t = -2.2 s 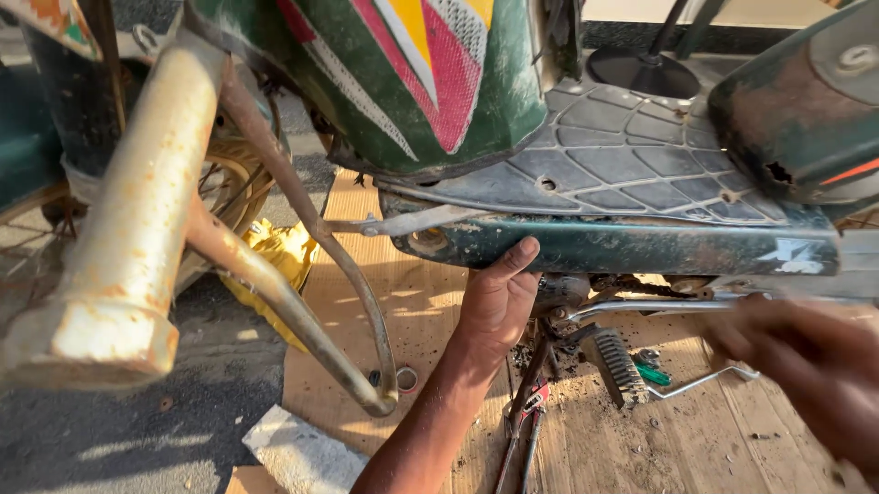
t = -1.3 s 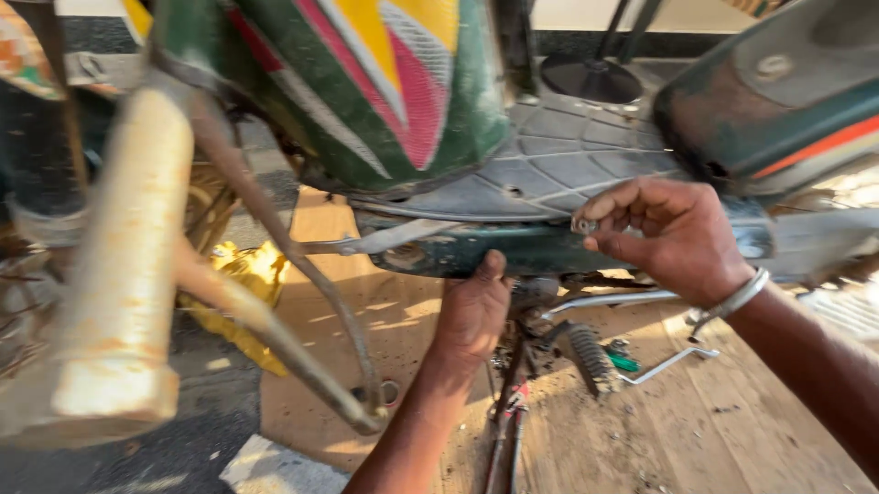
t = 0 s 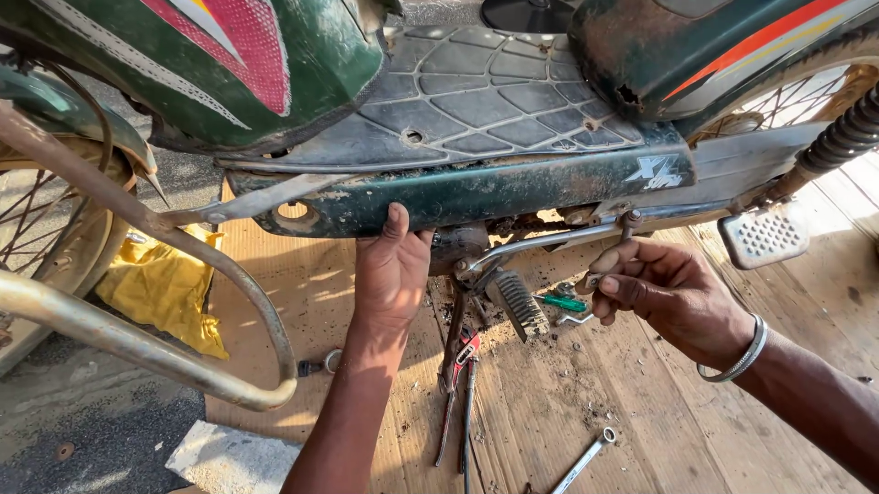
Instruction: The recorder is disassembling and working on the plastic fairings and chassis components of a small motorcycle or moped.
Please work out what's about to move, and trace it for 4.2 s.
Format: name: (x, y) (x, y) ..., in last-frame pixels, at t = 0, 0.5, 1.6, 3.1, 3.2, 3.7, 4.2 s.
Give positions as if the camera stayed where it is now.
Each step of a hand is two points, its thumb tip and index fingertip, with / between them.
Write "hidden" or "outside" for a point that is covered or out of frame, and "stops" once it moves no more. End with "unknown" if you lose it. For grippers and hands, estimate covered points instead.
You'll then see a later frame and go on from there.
bolt with washer: (591, 281) (590, 290) hidden hidden (414, 111) (402, 126) (398, 132)
long dark green side panel: (467, 195) (472, 190) (406, 207) (450, 196) (459, 189) (462, 189) (450, 193)
left hand: (397, 211)/(387, 183) (398, 215)/(392, 189) (398, 218)/(401, 191) (394, 213)/(390, 203) (392, 216)/(387, 203) (395, 219)/(390, 213) (383, 223)/(386, 217)
right hand: (612, 284)/(600, 283) (609, 290)/(597, 292) (597, 474)/(576, 455) (476, 172)/(482, 183) (432, 112)/(430, 113) (416, 117)/(414, 119) (409, 120)/(401, 115)

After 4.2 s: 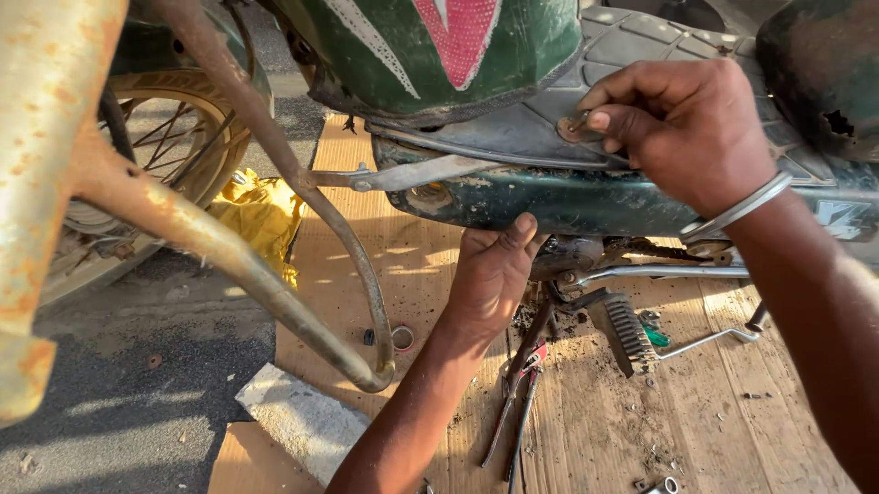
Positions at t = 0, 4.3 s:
long dark green side panel: (611, 203) (552, 180)
left hand: (525, 222)/(528, 215) (242, 305)/(285, 297)
right hand: (590, 115)/(582, 108) (657, 227)/(651, 215)

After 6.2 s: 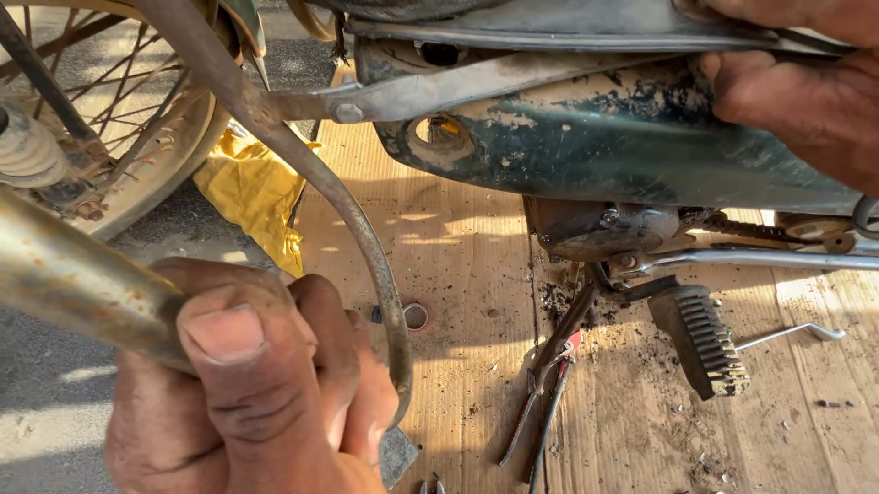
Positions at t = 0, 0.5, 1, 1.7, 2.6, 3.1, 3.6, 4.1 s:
bolt with washer: hidden hidden (704, 10) (687, 16) (681, 2) (667, 15) (681, 15) (674, 56)
left hand: (229, 313)/(266, 301) (227, 329)/(298, 331) (246, 347)/(320, 362) (271, 312)/(325, 361) (140, 376)/(268, 407) (150, 355)/(259, 407) (184, 364)/(242, 433) (201, 398)/(294, 421)

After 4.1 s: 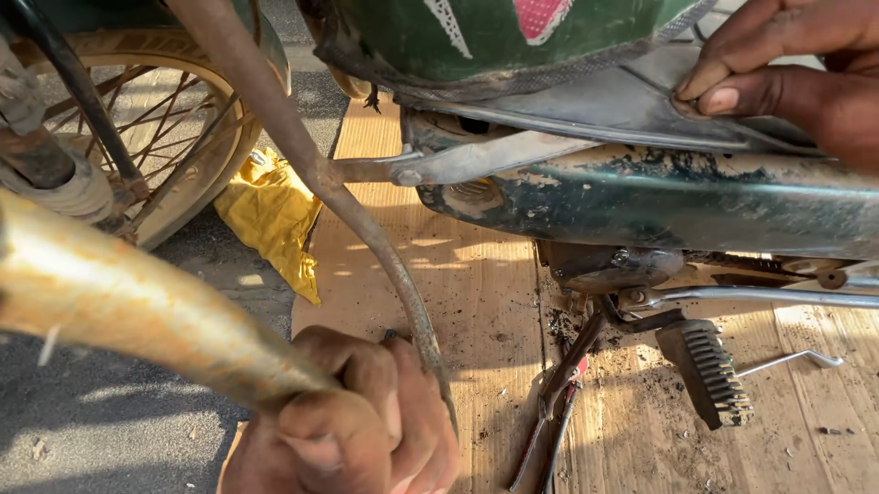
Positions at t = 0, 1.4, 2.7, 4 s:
bolt with washer: (688, 102) hidden hidden (647, 106)
left hand: (297, 411)/(358, 433) (283, 380)/(344, 390) (288, 384)/(340, 390) (314, 349)/(350, 368)
right hand: (713, 100)/(698, 90) (659, 92)/(678, 103) (678, 89)/(667, 103) (670, 84)/(685, 56)

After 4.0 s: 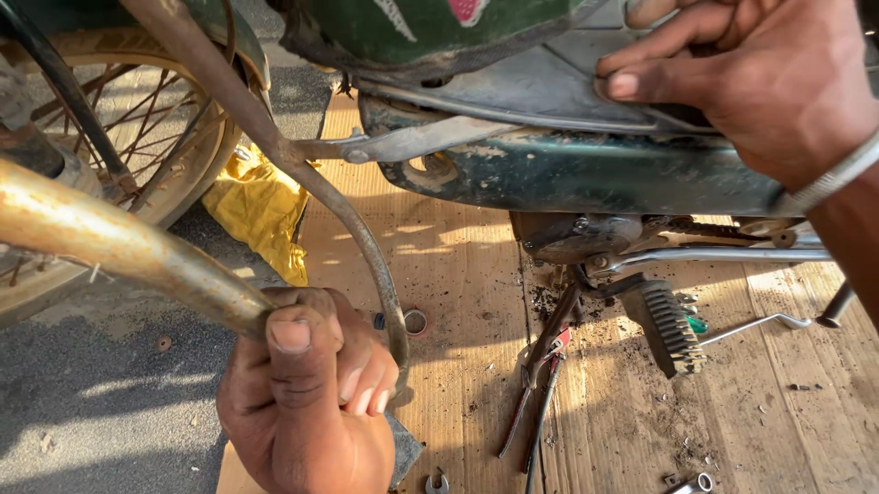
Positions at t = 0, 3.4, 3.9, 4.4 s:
bolt with washer: (604, 86) (630, 105) (630, 102) hidden
right hand: (623, 64)/(636, 37) (656, 89)/(687, 30) (647, 85)/(667, 44) (602, 147)/(660, 80)

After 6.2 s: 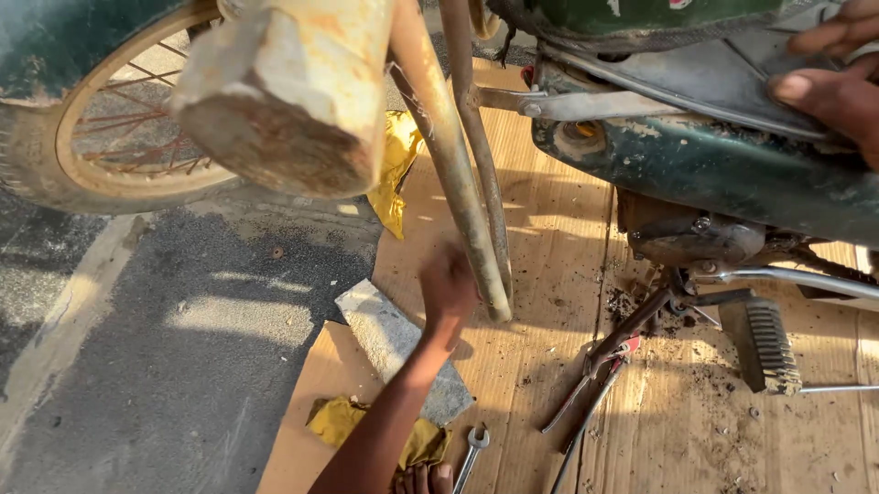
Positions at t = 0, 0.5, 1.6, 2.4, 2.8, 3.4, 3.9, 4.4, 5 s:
bolt with washer: hidden (781, 110) (830, 104) (831, 113) (818, 112) hidden hidden hidden hidden
small black rubber bushing: hidden hidden (621, 169) (626, 169) (638, 161) (632, 152) (627, 145) stops
long dark green side panel: (735, 178) (735, 178) (735, 178) (735, 178) (735, 178) (735, 178) (769, 199) (781, 204) (825, 222)
left hand: (471, 250)/(467, 261) (480, 324)/(475, 315) (598, 168)/(608, 166) (599, 167)/(608, 180) (615, 157)/(619, 168) (620, 172)/(617, 190) (705, 199)/(673, 177) (768, 207)/(720, 169) (735, 228)/(687, 217)

